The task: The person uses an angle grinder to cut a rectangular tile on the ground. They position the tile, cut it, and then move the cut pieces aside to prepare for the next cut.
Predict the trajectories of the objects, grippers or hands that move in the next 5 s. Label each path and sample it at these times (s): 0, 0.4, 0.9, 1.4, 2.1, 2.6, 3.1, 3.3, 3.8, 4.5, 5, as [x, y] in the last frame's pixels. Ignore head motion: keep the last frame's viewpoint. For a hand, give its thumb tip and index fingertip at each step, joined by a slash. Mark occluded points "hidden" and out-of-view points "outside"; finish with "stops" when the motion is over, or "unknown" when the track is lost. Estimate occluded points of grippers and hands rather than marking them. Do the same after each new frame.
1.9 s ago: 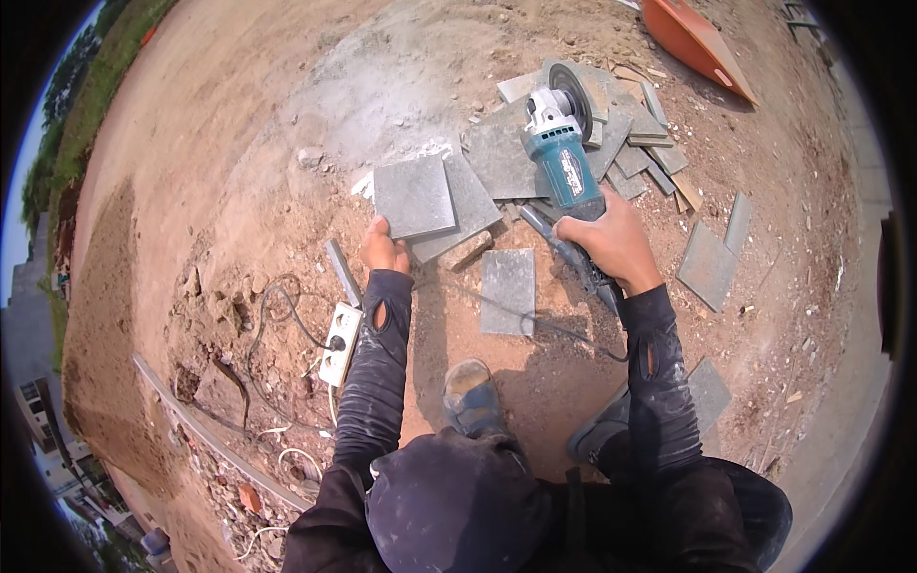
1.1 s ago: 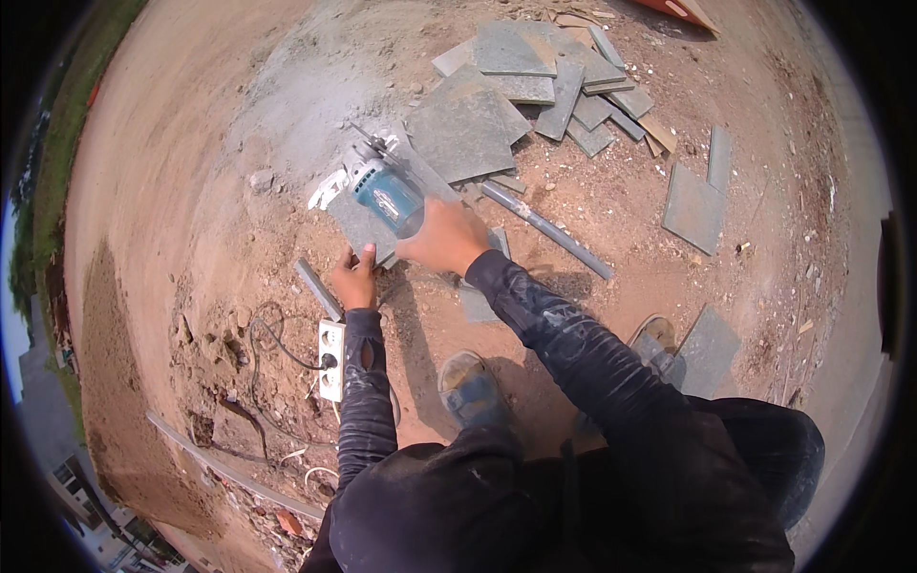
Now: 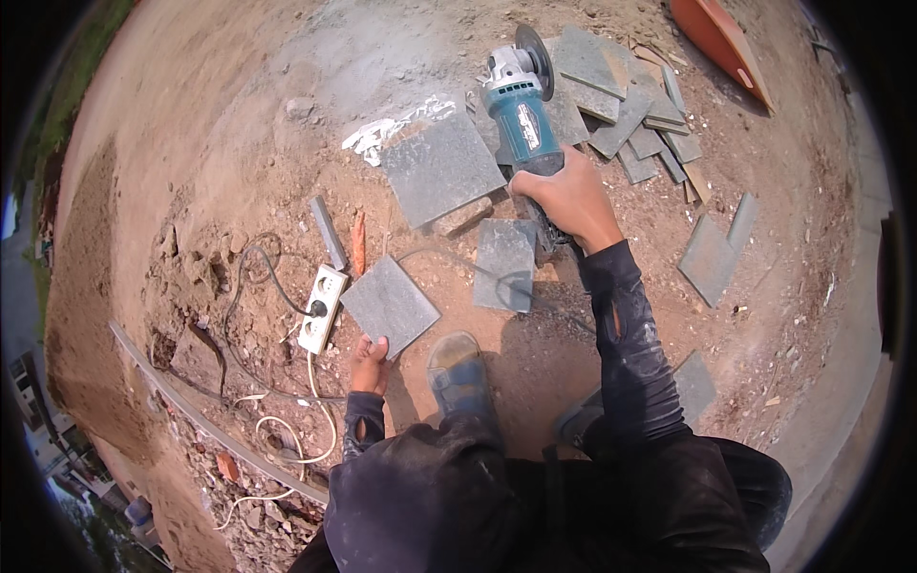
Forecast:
teal angle grinder: [523, 120] [496, 136] [436, 156] [422, 125] [424, 128] [426, 127] [425, 128] [424, 128] [426, 129] [433, 134] [435, 137]
left hand: [382, 339]/[380, 328] [392, 217]/[380, 212] [415, 194]/[406, 214] [420, 192]/[394, 189] [430, 196]/[397, 202] stops
right hand: [519, 182]/[538, 169] [501, 198]/[529, 180] [439, 211]/[473, 189] [428, 179]/[452, 161] [432, 182]/[453, 166] [434, 178]/[456, 164] [436, 181]/[457, 165] [435, 182]/[457, 165] [438, 182]/[458, 167] [441, 188]/[465, 171] [439, 195]/[469, 172]

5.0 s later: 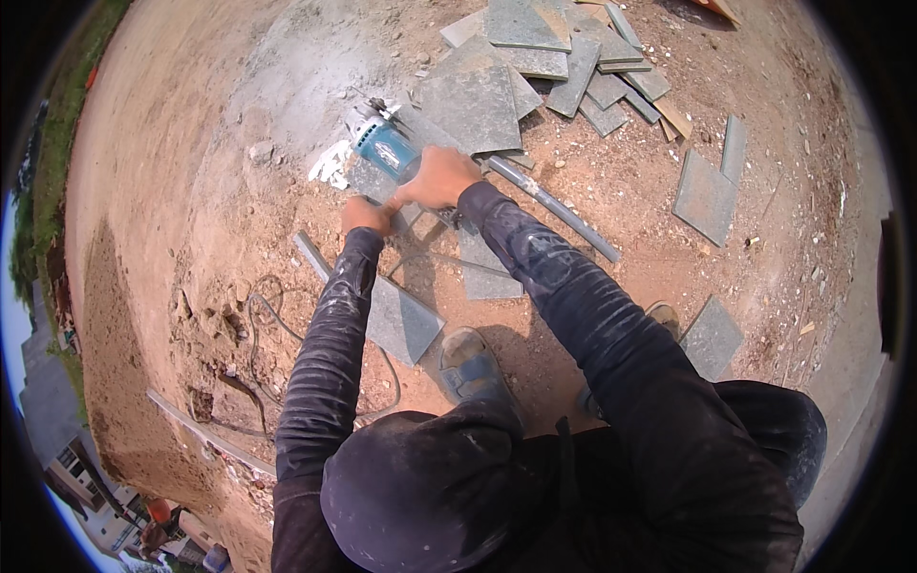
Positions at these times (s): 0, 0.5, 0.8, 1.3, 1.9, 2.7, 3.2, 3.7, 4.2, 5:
teal angle grinder: [385, 148] [392, 151] [395, 153] [399, 156] [407, 162] [414, 166] [417, 172] [425, 178] [433, 183] [442, 193]
right hand: [404, 203]/[431, 171] [403, 206]/[436, 173] [408, 204]/[441, 175] [411, 204]/[444, 179] [426, 213]/[454, 181] [434, 220]/[460, 191] [438, 224]/[468, 194] [447, 232]/[475, 202] [455, 239]/[482, 205] [464, 251]/[491, 213]

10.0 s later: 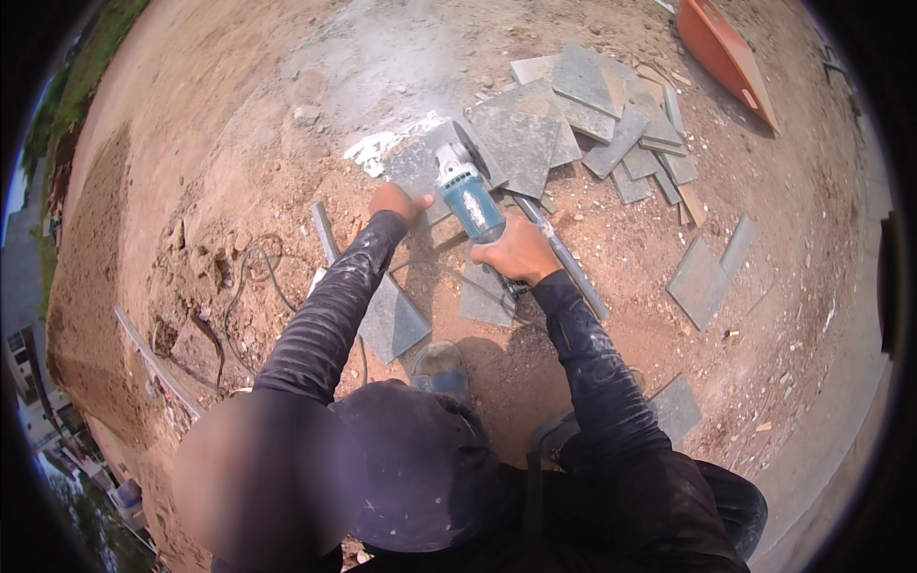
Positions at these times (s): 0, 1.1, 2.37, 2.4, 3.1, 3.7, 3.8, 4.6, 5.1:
teal angle grinder: [468, 199] [462, 195] [456, 186] [457, 185] [451, 179] [446, 174] [447, 173] [442, 162] [437, 154]
right hand: [476, 254]/[499, 232] [471, 248]/[496, 227] [464, 240]/[490, 218] [464, 239]/[490, 218] [458, 231]/[488, 213] [454, 226]/[484, 206] [456, 225]/[486, 205] [448, 214]/[477, 197] [435, 206]/[473, 187]

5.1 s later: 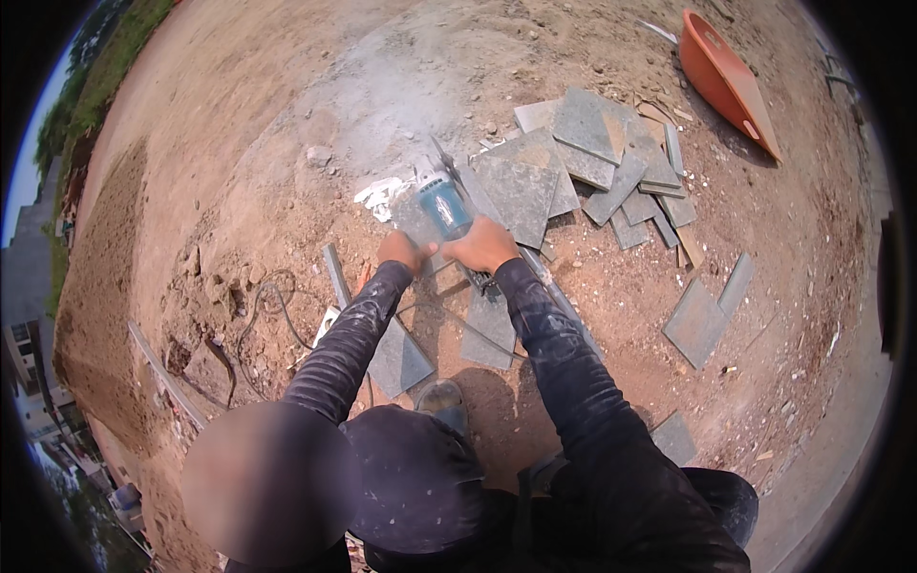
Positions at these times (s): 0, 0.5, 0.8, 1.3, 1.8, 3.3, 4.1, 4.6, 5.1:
right hand: [440, 254]/[477, 233] [436, 247]/[470, 233] [435, 247]/[471, 227] [441, 242]/[464, 226] [440, 242]/[465, 225] [438, 250]/[468, 232] [437, 248]/[463, 247] [441, 252]/[471, 242] [445, 254]/[474, 243]

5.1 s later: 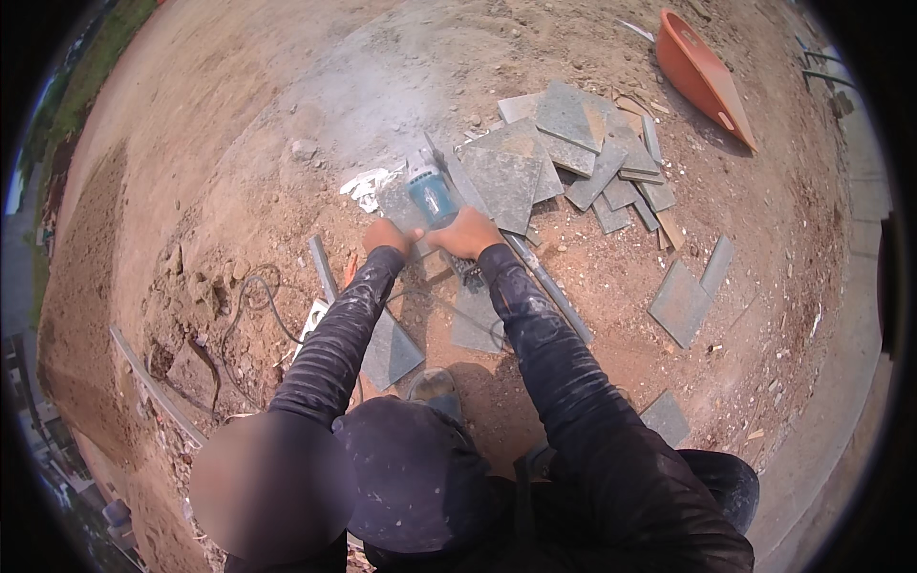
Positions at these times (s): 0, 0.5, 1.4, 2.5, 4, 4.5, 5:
teal angle grinder: [431, 196] [433, 200] [433, 203] [437, 207] [441, 214] stops
right hand: [433, 240]/[460, 230] [434, 246]/[463, 235] [437, 251]/[464, 237] [441, 256]/[468, 243] [444, 261]/[469, 252] [447, 264]/[469, 256] [448, 268]/[469, 258]

